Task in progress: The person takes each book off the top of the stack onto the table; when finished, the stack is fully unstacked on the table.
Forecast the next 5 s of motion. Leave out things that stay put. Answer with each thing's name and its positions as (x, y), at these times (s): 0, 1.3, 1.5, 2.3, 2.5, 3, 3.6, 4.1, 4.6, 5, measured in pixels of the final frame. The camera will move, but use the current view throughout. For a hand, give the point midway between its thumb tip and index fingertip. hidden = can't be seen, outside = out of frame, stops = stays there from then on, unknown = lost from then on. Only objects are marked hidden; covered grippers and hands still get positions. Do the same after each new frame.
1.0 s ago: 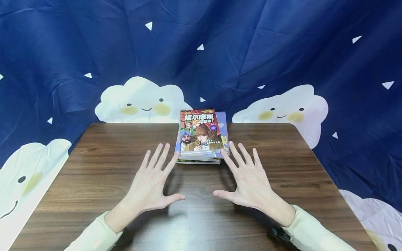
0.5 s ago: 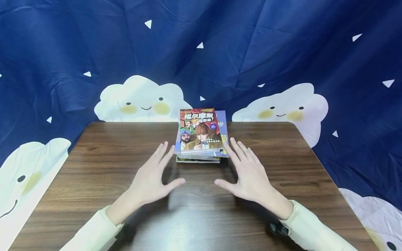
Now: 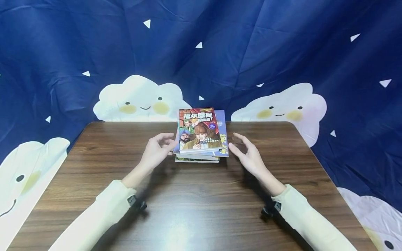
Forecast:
red Sherlock Holmes comic book: (199, 130) (192, 132) (187, 134) (152, 136) (153, 139) (156, 141) (158, 135) stops
pink book with whale and sea cover: hidden hidden (196, 130) (196, 130) (196, 130) (196, 130) (196, 130) (196, 131) (182, 137) (144, 133)
left hand: (180, 139) (176, 144) (171, 144) (137, 147) (140, 148) (145, 147) (176, 139) (186, 137) (171, 142) (134, 139)

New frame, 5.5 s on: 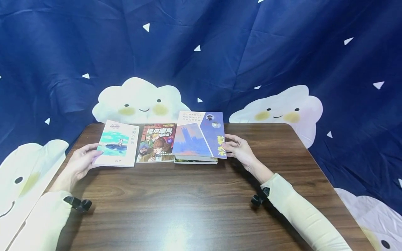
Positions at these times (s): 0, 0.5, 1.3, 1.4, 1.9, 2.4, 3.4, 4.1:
large purple book with skyline cover: (200, 135) (200, 135) (200, 135) (200, 134) (207, 132) (243, 131) (240, 145) (243, 143)
dark red book with gold and green cover: hidden hidden hidden hidden (186, 135) (186, 135) (186, 135) (196, 134)
right hand: (228, 140) (227, 140) (227, 140) (226, 139) (233, 133) (268, 131) (263, 142) (219, 139)

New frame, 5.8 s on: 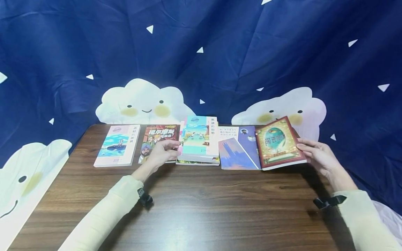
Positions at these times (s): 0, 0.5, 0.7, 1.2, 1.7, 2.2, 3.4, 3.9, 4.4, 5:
teal book with field scene cover: (200, 136) (200, 136) (200, 136) (200, 136) (200, 136) (200, 137) (156, 151) (127, 175) (94, 201) (95, 195)
left hand: (185, 148) (185, 149) (185, 149) (186, 146) (186, 145) (191, 143) (141, 160) unknown

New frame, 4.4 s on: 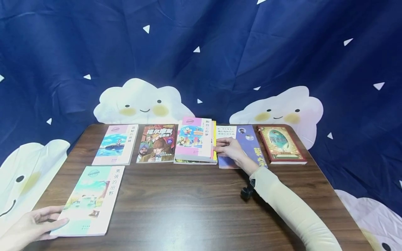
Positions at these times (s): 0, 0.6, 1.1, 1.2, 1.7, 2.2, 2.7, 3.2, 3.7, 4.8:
teal book with field scene cover: (90, 199) (87, 191) stops
pink book with balcony dream cover: (194, 138) (194, 138) (194, 138) (194, 138) (193, 137) (193, 138) (183, 145) (158, 160) (136, 190) (143, 202)
left hand: (71, 214) (104, 178) (157, 154) (163, 151) (182, 142) (184, 142) (174, 150) (149, 166) (123, 194) (140, 174)

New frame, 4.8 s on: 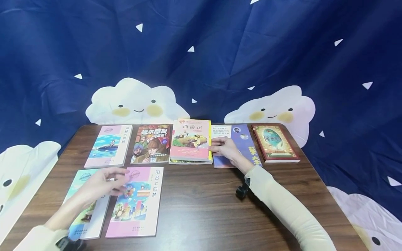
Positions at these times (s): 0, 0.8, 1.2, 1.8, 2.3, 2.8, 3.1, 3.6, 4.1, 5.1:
pink Journey to the West book: (190, 139) (190, 139) (191, 140) (198, 142) (206, 152) (200, 193) (193, 201) (187, 206) stops
yellow book with cartoon children: (210, 135) (210, 135) (210, 135) (210, 135) (210, 135) (210, 135) (210, 135) (210, 135) (210, 135) (200, 141)
left hand: (134, 175) (174, 147) (178, 148) stops
right hand: (214, 144) (214, 144) (213, 140) (218, 144) (229, 151) (220, 184) (213, 197) (216, 192) (218, 145) (218, 140)

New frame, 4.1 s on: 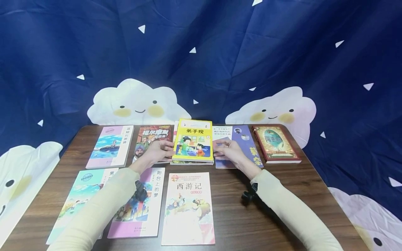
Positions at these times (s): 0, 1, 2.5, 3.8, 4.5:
yellow book with cartoon children: (193, 139) (202, 141) (242, 201) (242, 206) (242, 206)
right hand: (219, 146) (219, 141) (261, 195) (219, 144) unknown

